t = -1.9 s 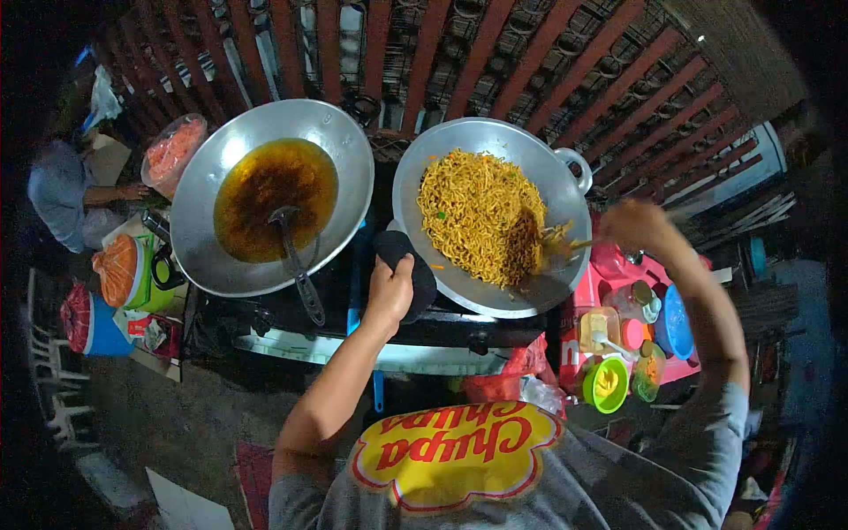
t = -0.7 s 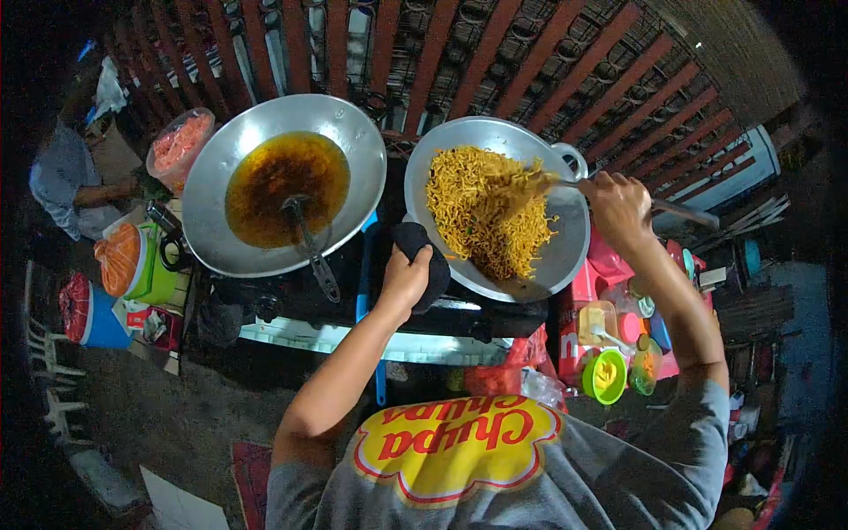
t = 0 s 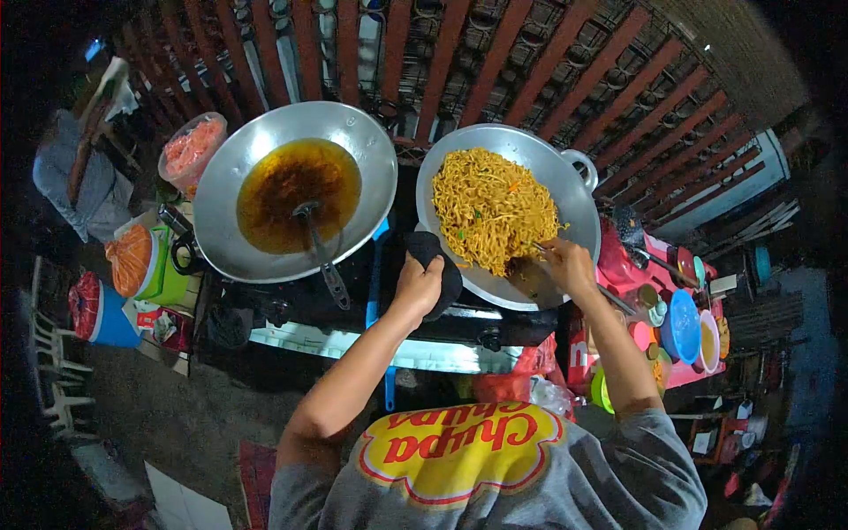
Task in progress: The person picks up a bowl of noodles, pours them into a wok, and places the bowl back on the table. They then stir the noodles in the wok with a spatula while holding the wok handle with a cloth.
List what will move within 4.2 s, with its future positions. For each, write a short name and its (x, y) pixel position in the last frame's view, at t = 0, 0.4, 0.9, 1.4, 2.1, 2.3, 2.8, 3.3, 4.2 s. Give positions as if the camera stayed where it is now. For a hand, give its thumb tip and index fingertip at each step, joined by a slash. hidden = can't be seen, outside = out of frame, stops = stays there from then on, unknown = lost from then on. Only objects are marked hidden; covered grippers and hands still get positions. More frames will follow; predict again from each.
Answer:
long metal spatula: (563, 264) (587, 201) (597, 240) (548, 242) (532, 268) (519, 237) (598, 232) (575, 246) (587, 229)
yellow fried noodles: (493, 209) (504, 213) (500, 217) (501, 207) (512, 211) (508, 205) (520, 217) (505, 209) (504, 213)
right hand: (546, 255)/(548, 246) (606, 214)/(604, 209) (617, 232)/(618, 227) (555, 250)/(555, 242) (559, 272)/(551, 265) (531, 249)/(525, 242) (621, 240)/(614, 235) (564, 246)/(560, 240) (598, 228)/(600, 225)

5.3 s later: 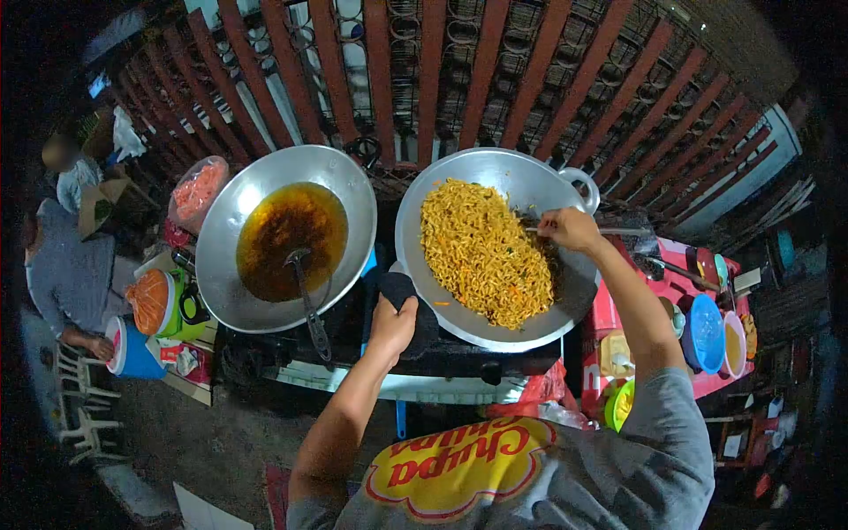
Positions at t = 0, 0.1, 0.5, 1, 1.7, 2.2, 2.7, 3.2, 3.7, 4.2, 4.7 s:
long metal spatula: (583, 231) (583, 231) (587, 183) (575, 195) (557, 191) (581, 189) (575, 185) (547, 199) (577, 199) (570, 194) (582, 250)
left hand: (411, 298)/(396, 280) (412, 297)/(395, 280) (412, 295)/(395, 283) (407, 282)/(389, 282) (406, 279)/(394, 282) (405, 280)/(390, 281) (406, 281)/(390, 283) (407, 283)/(388, 284) (411, 289)/(395, 285) stops
right hand: (546, 232)/(548, 227) (555, 234)/(556, 228) (599, 190)/(601, 185) (561, 208)/(558, 202) (534, 208)/(533, 204) (580, 192)/(582, 187) (581, 186)/(580, 180) (528, 212)/(525, 208) (576, 199)/(577, 194) (582, 195)/(575, 191) (550, 246)/(548, 243)

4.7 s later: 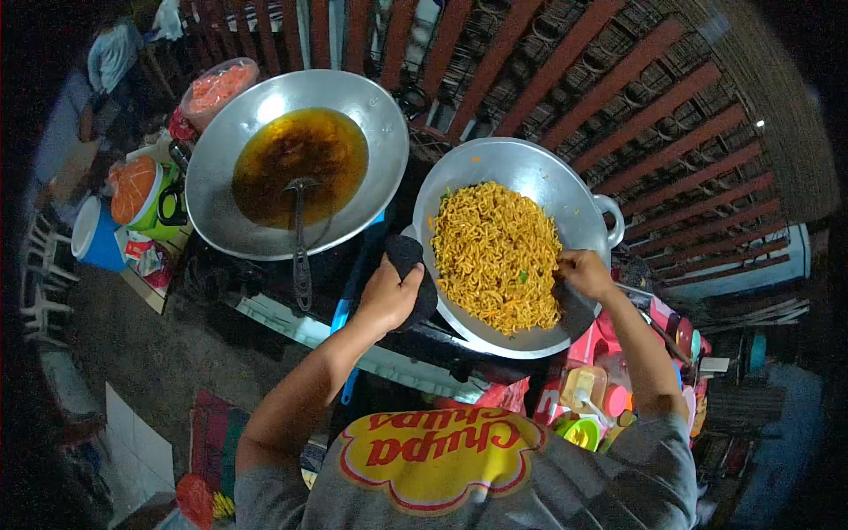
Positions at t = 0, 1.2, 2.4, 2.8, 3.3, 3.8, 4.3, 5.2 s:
long metal spatula: (594, 282) (598, 231) (587, 291) (603, 273) (628, 246) (609, 262) (628, 258) (620, 251)
black cloth: (412, 274) (401, 359) (440, 389) (396, 277) (403, 272) stops
left hand: (419, 266)/(396, 247) (409, 353)/(398, 349) (456, 375)/(437, 378) (400, 261)/(393, 252) (409, 258)/(400, 252) (412, 258)/(400, 254) (410, 259)/(391, 265) (410, 260)/(383, 264)
right hand: (565, 266)/(563, 263) (598, 235)/(599, 228) (565, 287)/(567, 281) (601, 275)/(604, 267) (632, 246)/(642, 245) (593, 254)/(597, 248) (634, 261)/(638, 259) (632, 264)/(632, 258)

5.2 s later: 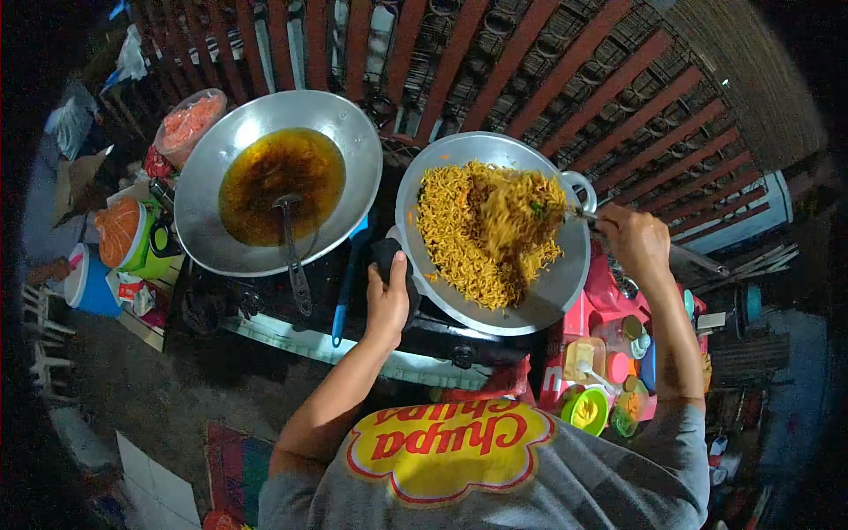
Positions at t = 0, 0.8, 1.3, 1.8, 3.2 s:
long metal spatula: (592, 217) (545, 286) (580, 228) (576, 278) (529, 227)
left hand: (398, 255)/(372, 265) (406, 252)/(384, 254) stops
right hand: (604, 227)/(604, 222) (518, 269)/(519, 263) (593, 244)/(591, 232) (594, 268)/(595, 264) (516, 229)/(512, 226)

